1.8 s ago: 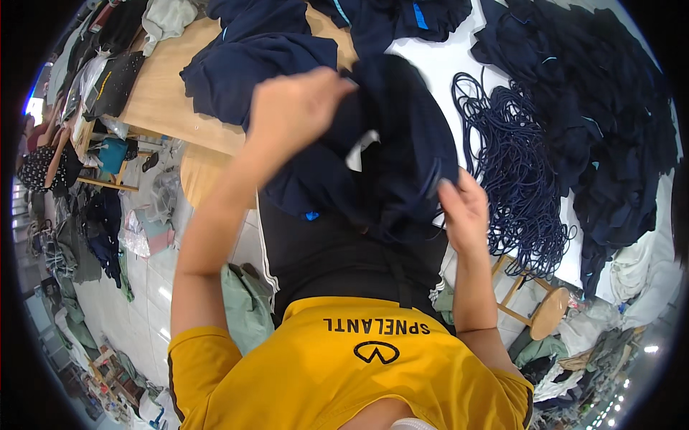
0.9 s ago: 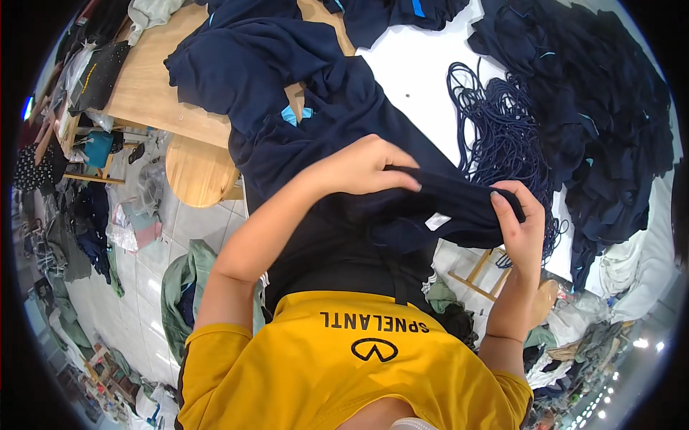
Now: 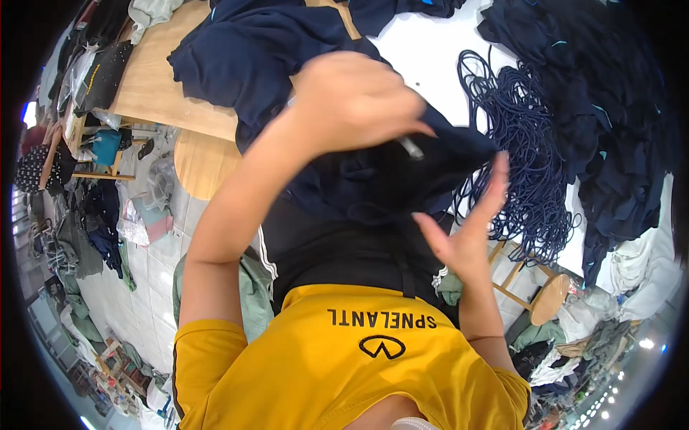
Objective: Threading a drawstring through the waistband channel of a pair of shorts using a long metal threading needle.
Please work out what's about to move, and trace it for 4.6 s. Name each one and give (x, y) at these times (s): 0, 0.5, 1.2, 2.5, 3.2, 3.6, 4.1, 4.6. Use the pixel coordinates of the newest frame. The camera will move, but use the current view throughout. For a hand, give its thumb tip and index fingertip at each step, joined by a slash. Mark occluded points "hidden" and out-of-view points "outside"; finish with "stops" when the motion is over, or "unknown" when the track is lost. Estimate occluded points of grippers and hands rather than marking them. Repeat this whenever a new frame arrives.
navy shorts: (404, 161) (412, 154) (418, 158) (409, 147) (412, 155) (416, 148) (389, 146) (320, 144)
left hand: (412, 129)/(403, 107) (409, 203)/(401, 193) (417, 215)/(414, 200) (411, 207)/(410, 185) (357, 159)/(380, 162) (402, 212)/(409, 185) (418, 234)/(396, 222) (215, 47)/(241, 30)
right hand: (421, 213)/(499, 164) (507, 191)/(516, 194) (494, 201)/(505, 200) (523, 187)/(539, 198) (549, 192)/(554, 209) (532, 194)/(541, 212) (440, 231)/(471, 163) (415, 276)/(431, 230)

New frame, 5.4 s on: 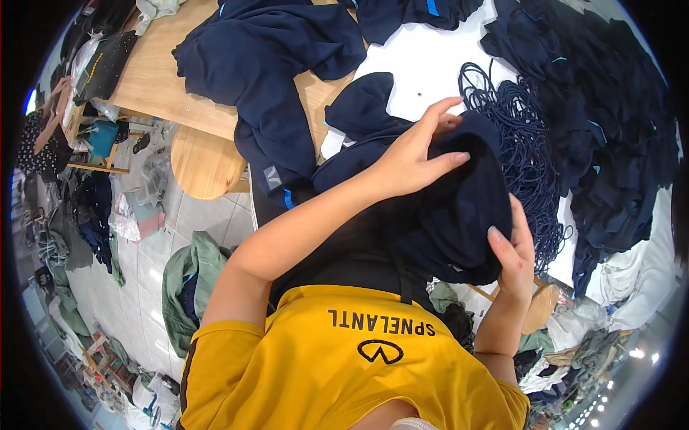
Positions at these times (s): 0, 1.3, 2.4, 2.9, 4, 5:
navy shorts: (441, 193) (421, 172) (426, 191) (402, 187) (396, 167) (389, 138)
long metal threading needle: hidden hidden hidden hidden (355, 134) (255, 61)
left hand: (462, 165)/(465, 110) (429, 247)/(409, 220) (452, 169)/(461, 148) (362, 210)/(377, 203) (363, 160)/(379, 134) (164, 77)/(164, 64)
right hand: (492, 230)/(491, 188) (504, 244)/(512, 246) (494, 199)/(501, 181) (509, 218)/(522, 225) (411, 203)/(433, 170) (358, 118)/(346, 87)

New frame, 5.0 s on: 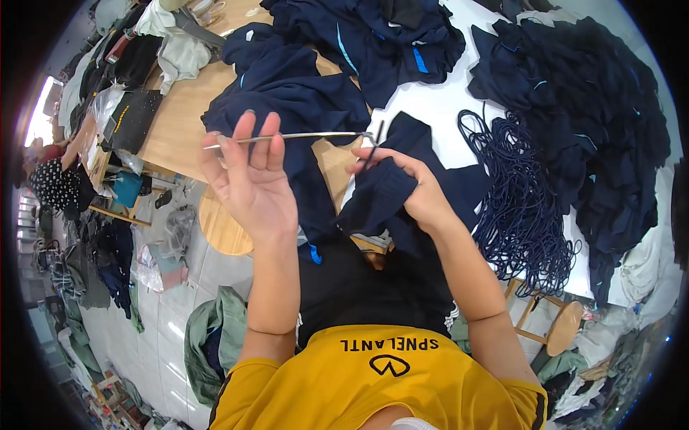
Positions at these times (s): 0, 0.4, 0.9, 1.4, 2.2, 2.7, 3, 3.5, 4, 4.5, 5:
navy shorts: (398, 191) (396, 187) (402, 187) (403, 181) (407, 172) (361, 163) (438, 81) hidden hidden hidden hidden
long metal threading needle: (291, 135) (316, 147) (335, 151) (345, 167) hidden hidden hidden hidden hidden (333, 235) (316, 209)
navy drawstring: (372, 148) (402, 140) (411, 145) (410, 154) hidden hidden hidden hidden hidden hidden hidden
navy drawstring: hidden hidden hidden hidden hidden hidden hidden hidden hidden (353, 239) (427, 219)
left hand: (220, 143)/(217, 132) (250, 154)/(243, 146) (266, 167)/(256, 159) (289, 179)/(275, 172) (362, 156)/(368, 137) (327, 165)/(327, 130) (337, 215)/(330, 183) (311, 195)/(314, 178) (327, 219)/(335, 207) (283, 175)/(314, 155) (266, 191)/(282, 180)
right hand: (373, 178)/(361, 152) (383, 170)/(377, 163) (400, 166)/(397, 145) (398, 171)/(398, 139) (432, 167)/(430, 107) (392, 204)/(385, 131) (513, 52)/(506, 33) (545, 127)/(542, 121) (541, 109)/(538, 101) (386, 243)/(381, 242) (451, 189)/(456, 171)

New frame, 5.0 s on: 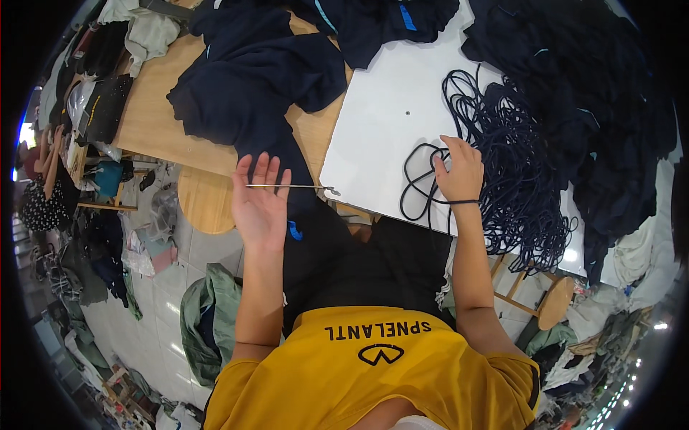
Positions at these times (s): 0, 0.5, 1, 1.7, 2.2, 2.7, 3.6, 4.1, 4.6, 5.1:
navy shorts: (262, 113) (262, 113) (262, 113) (262, 113) (262, 113) (262, 113) (368, 143) (374, 140) (365, 143) (369, 149)
long metal threading needle: (291, 186) (265, 193) (238, 190) (261, 180) (275, 184) (301, 186) (561, 125) (418, 153) (416, 135) (436, 134)
navy drawstring: (415, 188) (401, 150) (398, 145) (397, 145) (333, 176) (345, 189) hidden hidden (420, 232) (427, 246)
left hand: (235, 170)/(251, 156) (209, 189)/(224, 168) (194, 201)/(185, 191) (218, 189)/(208, 177) (236, 189)/(221, 175) (273, 176)/(259, 155) (400, 224)/(390, 215) (392, 179)/(390, 144) (318, 160)/(321, 134) (392, 159)/(386, 156)
right hand: (440, 156)/(446, 137) (394, 107)/(393, 104) (311, 125)/(314, 125) (332, 166)/(332, 168) (335, 153)/(319, 150) (343, 178)/(344, 137) (532, 157)/(531, 152) (430, 186)/(443, 170) (425, 155)/(436, 157) (461, 160)/(458, 150)

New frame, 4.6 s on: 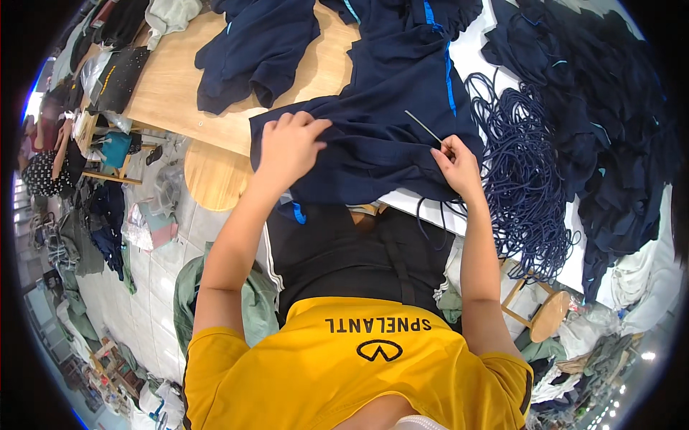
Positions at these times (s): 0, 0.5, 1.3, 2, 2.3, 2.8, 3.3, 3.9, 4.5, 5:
navy shorts: (377, 134) (380, 141) (377, 144) (375, 144) (379, 145) (374, 131) (371, 136) (370, 136) (399, 147) (381, 136)
long metal threading needle: (428, 131) (449, 131) (420, 180) (414, 183) (424, 188) (423, 189) hidden hidden hidden hidden
navy drawstring: (423, 228) (429, 241) (429, 244) (427, 243) (428, 244) (427, 243) (422, 240) (416, 235) hidden hidden
left hand: (329, 144)/(334, 119) (403, 152)/(396, 148) (402, 156)/(389, 158) (401, 163)/(391, 160) (412, 170)/(402, 168) (402, 188)/(409, 169) (378, 222)/(379, 210) (292, 148)/(295, 134) (385, 153)/(388, 136) (395, 167)/(385, 166)
right hand: (435, 152)/(446, 155) (471, 159)/(469, 148) (451, 198)/(445, 188) (444, 198)/(437, 201) (439, 201)/(436, 188) (410, 182)/(408, 147) (391, 204)/(394, 191) (462, 164)/(464, 182) (467, 160)/(471, 150) (388, 183)/(464, 96)

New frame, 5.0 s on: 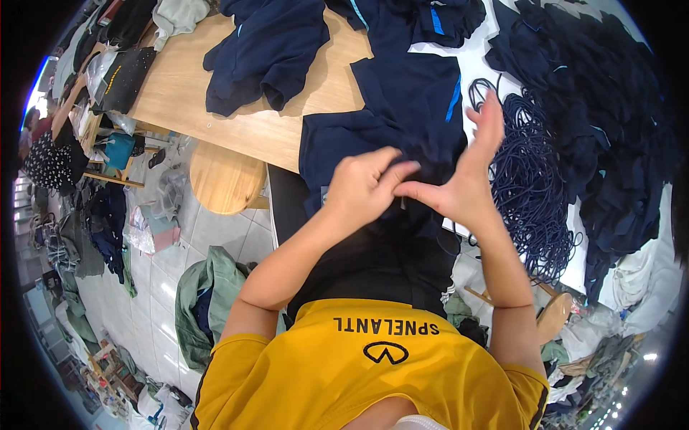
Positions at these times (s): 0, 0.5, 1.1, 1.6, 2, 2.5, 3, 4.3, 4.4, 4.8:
navy shorts: (393, 140) (382, 143) (411, 153) (406, 159) (381, 147) (387, 164) (394, 165) (381, 140) (392, 152) (390, 169)
left hand: (409, 170)/(398, 168) (309, 89)/(302, 91) (399, 137)/(401, 122) (405, 203)/(398, 191) (406, 205)/(408, 191) (424, 166)/(438, 162) (382, 215)/(377, 208) (398, 180)/(407, 170) (401, 195)/(396, 176) (380, 233)/(367, 218)
right hand: (402, 185)/(476, 102) (428, 197)/(423, 201) (476, 169)/(478, 156) (513, 188)/(531, 191) (428, 212)/(456, 119) (446, 217)/(479, 171) (483, 207)/(503, 211) (437, 205)/(455, 165) (463, 202)/(465, 188) (480, 208)/(490, 204)

